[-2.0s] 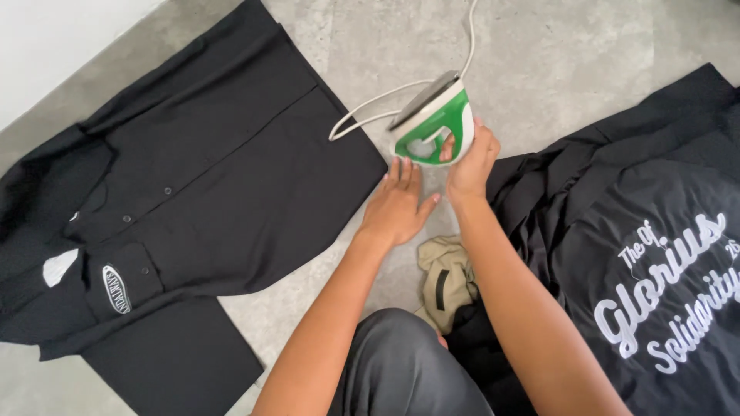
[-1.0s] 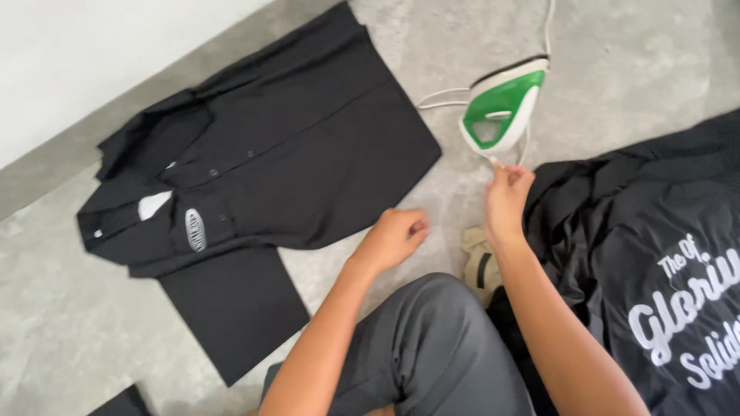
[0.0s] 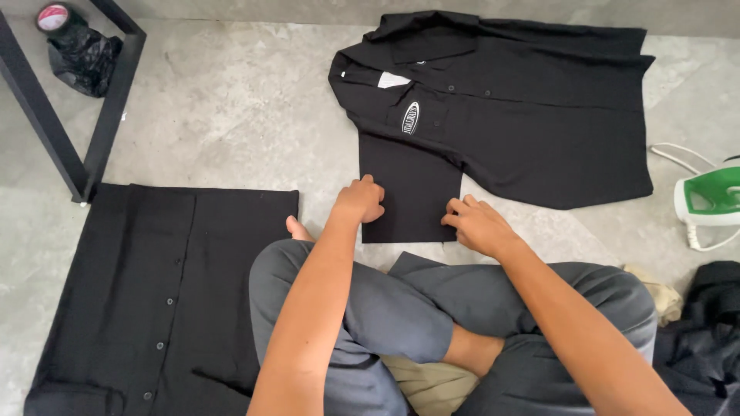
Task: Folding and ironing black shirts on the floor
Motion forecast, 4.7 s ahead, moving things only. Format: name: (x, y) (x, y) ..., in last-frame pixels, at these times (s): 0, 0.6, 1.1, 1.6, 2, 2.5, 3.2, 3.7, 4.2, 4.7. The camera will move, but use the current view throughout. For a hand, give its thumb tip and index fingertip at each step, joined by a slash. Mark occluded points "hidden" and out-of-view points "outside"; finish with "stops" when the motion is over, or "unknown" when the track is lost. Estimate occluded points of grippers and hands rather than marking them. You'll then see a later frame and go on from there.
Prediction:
black button-up shirt with oval patch: (503, 106) (502, 108) (498, 109) (491, 109) (491, 116) stops
left hand: (379, 210)/(378, 201) (390, 192)/(384, 192) (375, 172)/(354, 196) (359, 174)/(354, 163) (354, 181)/(355, 182) (356, 172)/(356, 171) (358, 169)/(357, 167) (377, 177)/(370, 182) (372, 204)/(365, 212) (370, 184)/(364, 183)
right hand: (462, 233)/(449, 223) (449, 227)/(446, 229) (458, 202)/(453, 206) (442, 208)/(440, 214) (436, 208)/(437, 209) (438, 208)/(434, 192) (434, 209)/(435, 212) (413, 237)/(404, 227) (425, 216)/(433, 217) (430, 225)/(439, 223)

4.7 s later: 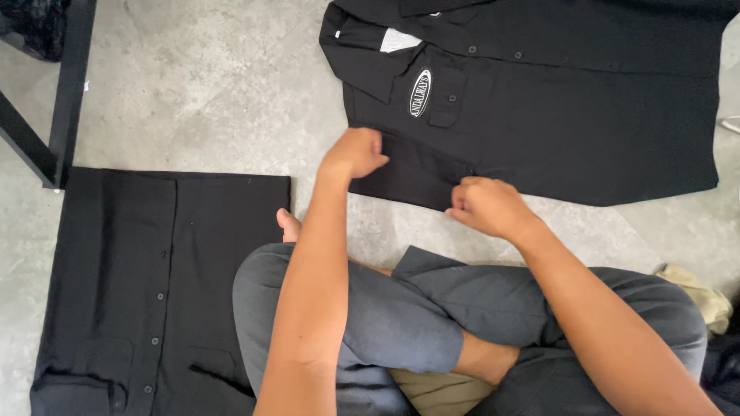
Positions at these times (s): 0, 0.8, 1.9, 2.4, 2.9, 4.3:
black button-up shirt with oval patch: (534, 73) (535, 79) (541, 80) (548, 83) (553, 84) (564, 95)
left hand: (382, 161)/(375, 160) (405, 210)/(409, 202) (481, 213)/(491, 196) (481, 206)/(485, 189) (483, 205)/(487, 190) (482, 263)/(506, 221)
right hand: (454, 214)/(465, 212) (445, 220)/(449, 217) (684, 176)/(721, 175) (695, 171)/(701, 177) (706, 217)/(715, 222) (540, 247)/(536, 211)

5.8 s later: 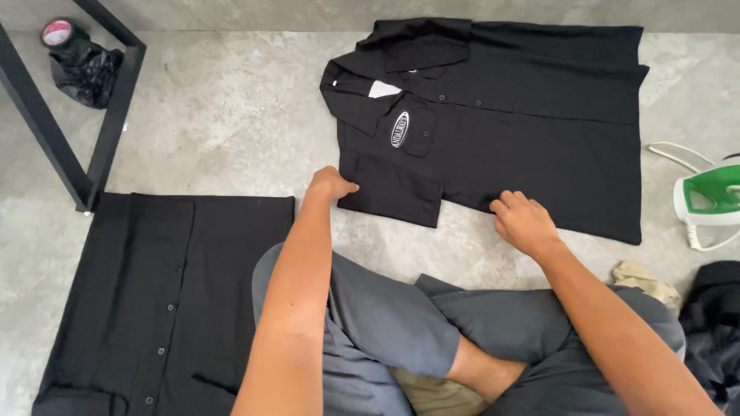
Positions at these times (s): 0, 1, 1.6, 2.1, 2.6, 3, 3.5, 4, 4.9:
black button-up shirt with oval patch: (491, 118) (492, 124) (484, 127) (479, 131) (480, 132) (477, 134) (475, 133) (480, 134) (486, 132)
left hand: (353, 187)/(337, 181) (350, 197)/(340, 197) (357, 178)/(355, 174) (357, 174)/(357, 173) (356, 174)/(355, 174) (355, 172)/(352, 173) (378, 214)/(367, 213) (356, 231)/(341, 229) (351, 221)/(336, 217)
right hand: (498, 220)/(500, 211) (495, 220)/(501, 221) (431, 207)/(433, 199) (428, 206)/(430, 204) (430, 206)/(433, 201) (405, 216)/(405, 199) (398, 242)/(394, 203) (396, 243)/(400, 204) (432, 236)/(441, 246)

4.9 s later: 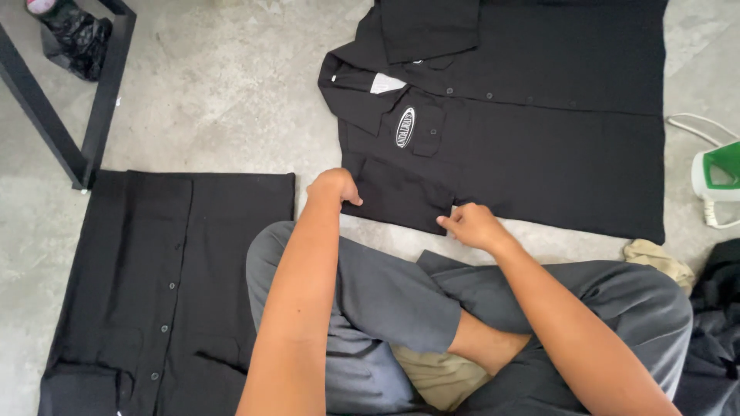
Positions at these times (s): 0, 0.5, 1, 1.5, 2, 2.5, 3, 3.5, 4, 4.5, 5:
green and white iron: (719, 171) (719, 171) (719, 171) (719, 171) (719, 171) (719, 171) outside outside (566, 201) (585, 200) (537, 211)
black button-up shirt with oval patch: (502, 109) (503, 112) (504, 115) (499, 122) (502, 121) (495, 131) stops
left hand: (357, 206)/(342, 201) (352, 208)/(343, 204) (377, 197)/(365, 196) (390, 203)/(379, 191) (398, 194)/(384, 187) (647, 234)/(662, 189) outside (599, 215)/(610, 200) (464, 205)/(457, 167) (450, 203)/(443, 166) unknown
right hand: (441, 223)/(451, 233) (446, 230)/(450, 238) (447, 213)/(463, 224) (448, 206)/(460, 201) (456, 206)/(466, 205) (721, 187)/(713, 194) outside outside (542, 188)/(540, 182) (548, 189)/(551, 184) (501, 197)/(505, 196)

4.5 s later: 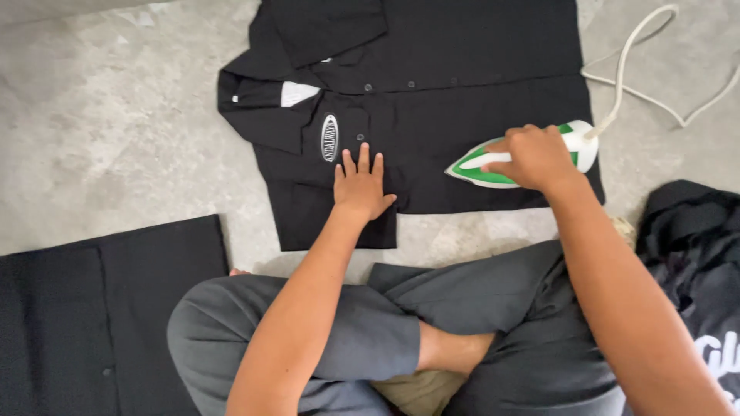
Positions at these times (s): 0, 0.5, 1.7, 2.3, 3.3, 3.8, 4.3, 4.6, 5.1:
green and white iron: (523, 156) (478, 177) (537, 180) (540, 153) (540, 143) (560, 103) (550, 107) (562, 105) (582, 119)
right hand: (489, 166)/(491, 157) (443, 184)/(447, 180) (513, 185)/(515, 179) (519, 124)/(522, 125) (515, 150)/(517, 140) (532, 95)/(558, 81) (524, 81)/(552, 74) (536, 73)/(565, 70) (568, 67)/(605, 71)

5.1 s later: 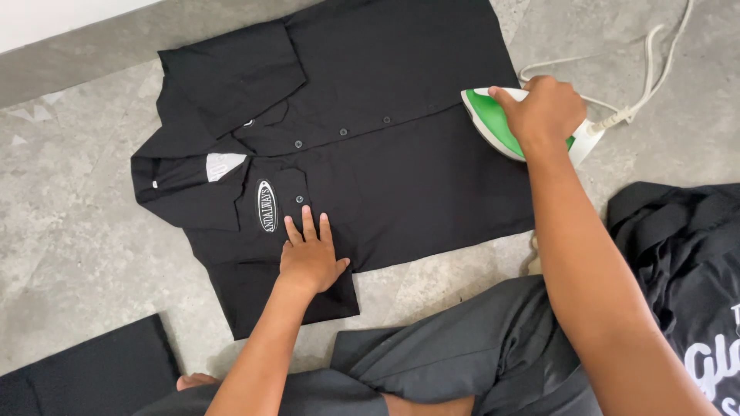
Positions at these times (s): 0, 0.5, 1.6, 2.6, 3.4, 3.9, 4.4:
green and white iron: (526, 125) (537, 118) (549, 129) (455, 172) (493, 194) (508, 202) (505, 214)
right hand: (495, 92)/(532, 91) (522, 88)/(542, 83) (540, 98)/(554, 93) (437, 190)/(438, 177) (476, 222)/(475, 201) (496, 218)/(491, 201) (486, 228)/(483, 211)

